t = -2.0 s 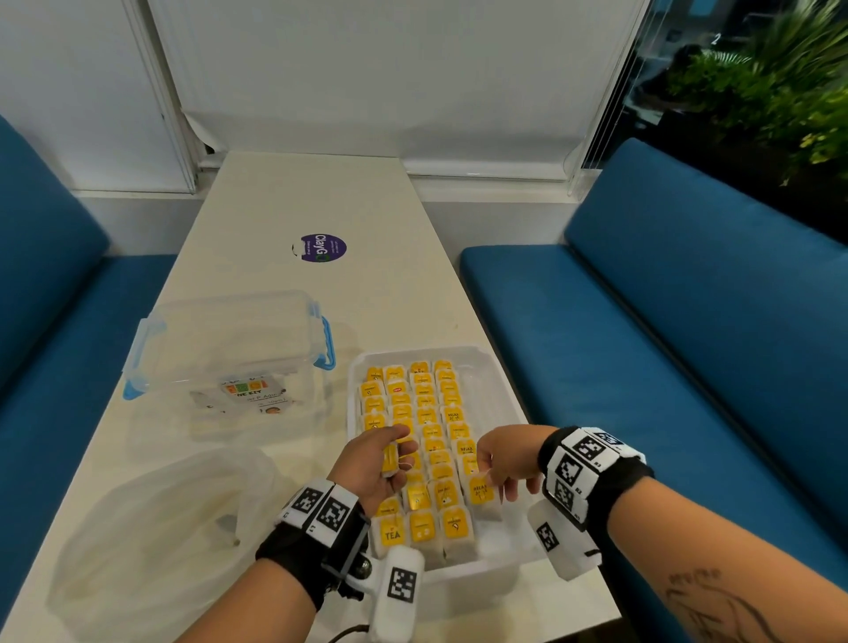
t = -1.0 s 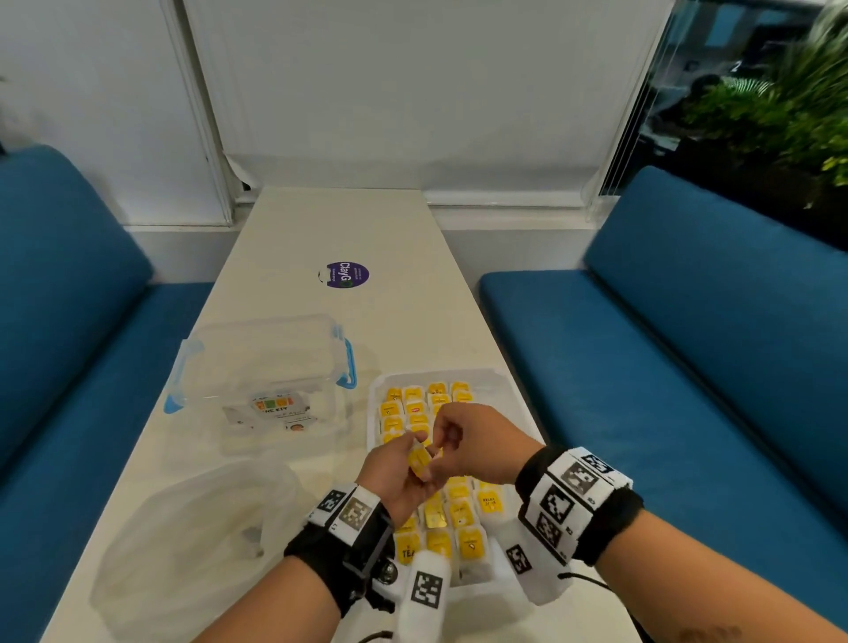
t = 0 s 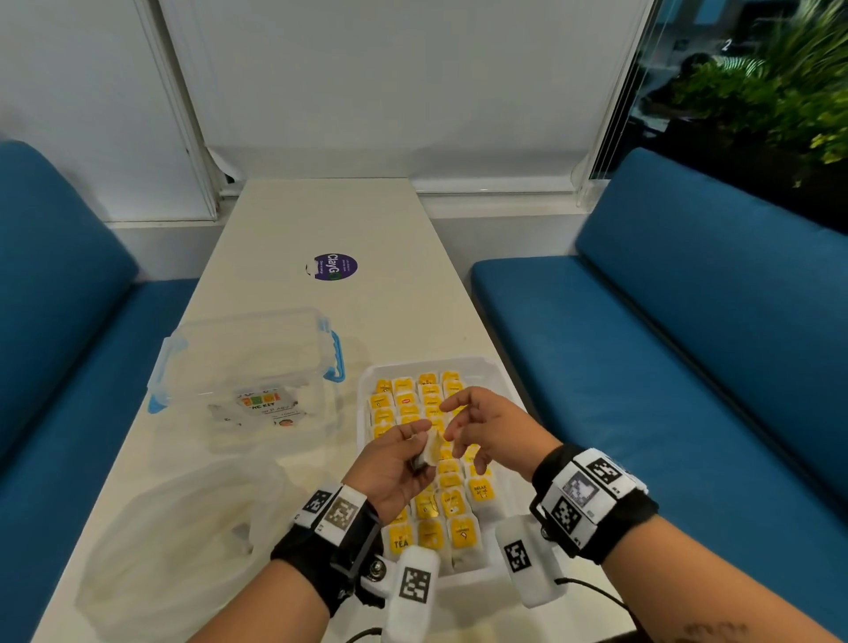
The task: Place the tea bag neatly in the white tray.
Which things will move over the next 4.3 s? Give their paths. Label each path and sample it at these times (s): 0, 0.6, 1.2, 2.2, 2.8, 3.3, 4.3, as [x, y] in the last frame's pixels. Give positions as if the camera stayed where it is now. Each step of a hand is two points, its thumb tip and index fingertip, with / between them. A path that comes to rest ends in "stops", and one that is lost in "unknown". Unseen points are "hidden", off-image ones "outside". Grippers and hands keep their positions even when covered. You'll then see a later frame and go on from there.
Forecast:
yellow-tagged tea bag: [431, 448] [450, 447] [482, 446] [482, 495] hidden hidden hidden
left hand: [424, 435]/[432, 423] [433, 445]/[432, 432] [391, 459]/[408, 444] [366, 474]/[385, 430] [260, 414]/[270, 371] [124, 571]/[133, 550] [93, 543]/[149, 484]
right hand: [456, 435]/[438, 412] [459, 429]/[460, 433] [473, 425]/[475, 429] [484, 491]/[482, 481] [336, 414]/[332, 408] [207, 540]/[199, 532] [230, 554]/[237, 542]

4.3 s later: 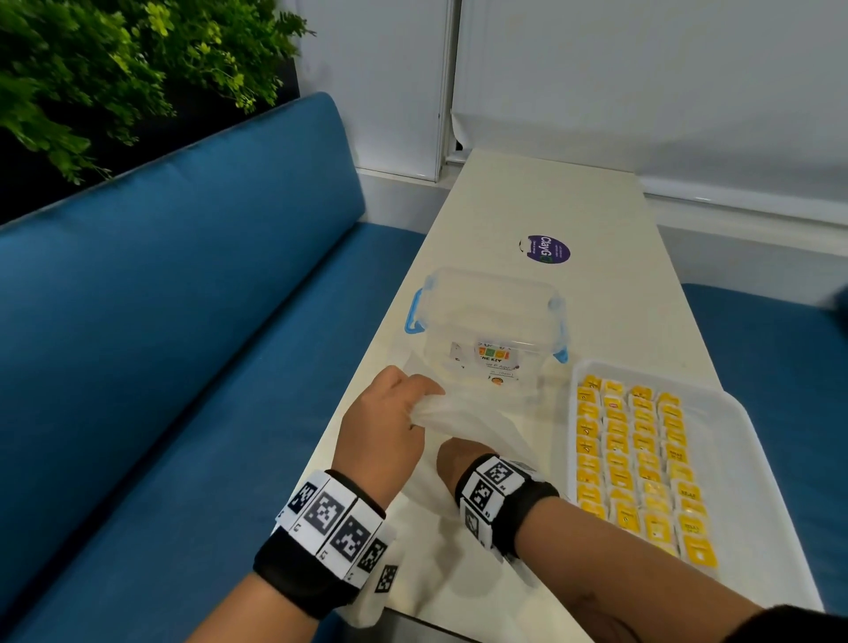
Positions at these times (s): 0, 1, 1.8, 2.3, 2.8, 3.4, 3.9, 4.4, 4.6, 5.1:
yellow-tagged tea bag: hidden hidden [675, 396] [730, 429] [730, 466] [768, 462] [754, 539] [720, 573] [717, 558] [718, 550]
yellow-tagged tea bag: hidden [537, 362] [620, 420] [673, 454] [654, 466] [623, 456] [617, 458] [625, 467] [625, 467] [618, 463]
left hand: [400, 417]/[441, 391] [418, 422]/[389, 356] [630, 351]/[672, 374] [677, 371]/[724, 422] [692, 411]/[701, 429] [649, 427]/[652, 434] [633, 420]/[646, 434] [644, 433]/[656, 445] [644, 435]/[656, 445] [638, 435]/[650, 440]
right hand: [445, 469]/[444, 462] [519, 387]/[524, 373] [655, 402]/[656, 392] [675, 438]/[689, 412] [683, 434]/[705, 436] [749, 452]/[763, 452] [730, 525]/[726, 519] [717, 575]/[712, 558] [715, 555]/[715, 548] [708, 537]/[707, 521]

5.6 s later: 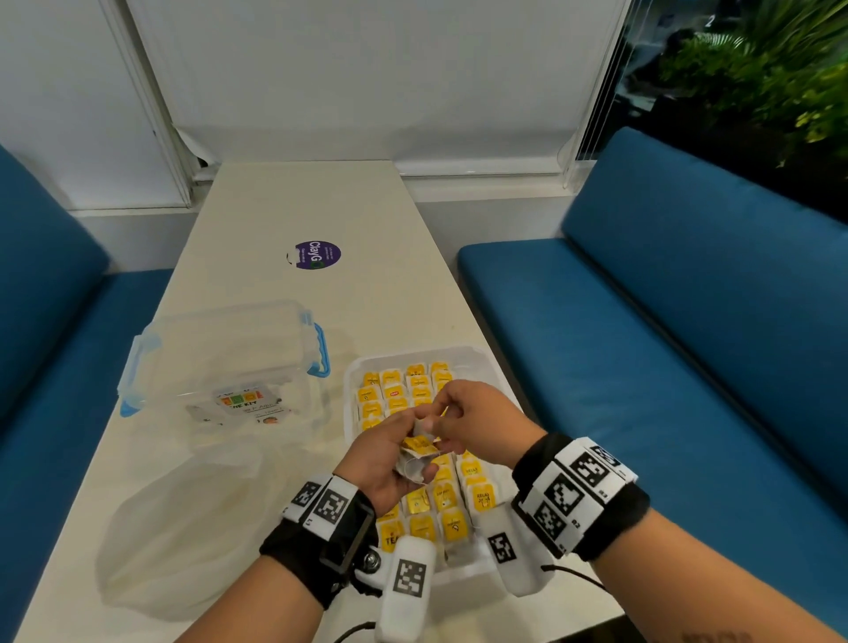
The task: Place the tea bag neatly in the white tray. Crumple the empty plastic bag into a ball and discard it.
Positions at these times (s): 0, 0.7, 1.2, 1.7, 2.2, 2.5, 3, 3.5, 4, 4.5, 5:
yellow-tagged tea bag: [420, 445] [426, 431] [450, 428] [488, 489] [493, 525] [486, 519] [487, 522] [487, 522] [487, 522] hidden hidden
yellow-tagged tea bag: [409, 465] [395, 459] [394, 458] [393, 467] [395, 469] [393, 467] [404, 439] [427, 428] [495, 480] [490, 527] [482, 517]
left hand: [415, 410]/[441, 409] [409, 401]/[428, 414] [413, 420]/[419, 424] [403, 450]/[415, 432] [402, 459]/[416, 437] [401, 434]/[415, 434] [410, 419]/[433, 429] [429, 433]/[426, 435] [390, 465]/[397, 442] [357, 483]/[379, 428] [361, 485]/[381, 431]
right hand: [416, 420]/[426, 417] [429, 400]/[431, 389] [450, 415]/[455, 415] [485, 467]/[482, 464] [482, 501]/[479, 489] [467, 495]/[470, 478] [418, 449]/[410, 445] [456, 432]/[432, 425] [487, 466]/[488, 471] [494, 548]/[480, 501] [485, 539]/[475, 501]

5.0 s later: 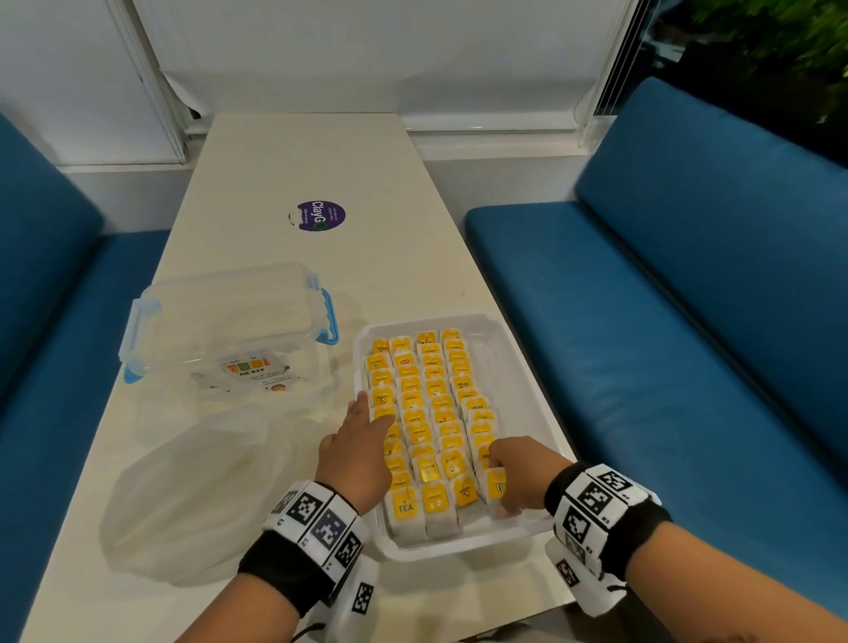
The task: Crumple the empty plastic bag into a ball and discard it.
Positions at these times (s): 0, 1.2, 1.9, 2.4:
translucent white plastic bag: [197, 496] [184, 524] [548, 321] [825, 471]
left hand: [374, 454]/[393, 400] [180, 485]/[99, 462] [498, 317]/[510, 283] [823, 466]/[825, 434]
right hand: [499, 508]/[488, 471] [218, 443]/[214, 439] [491, 326]/[564, 241] [777, 467]/[791, 434]

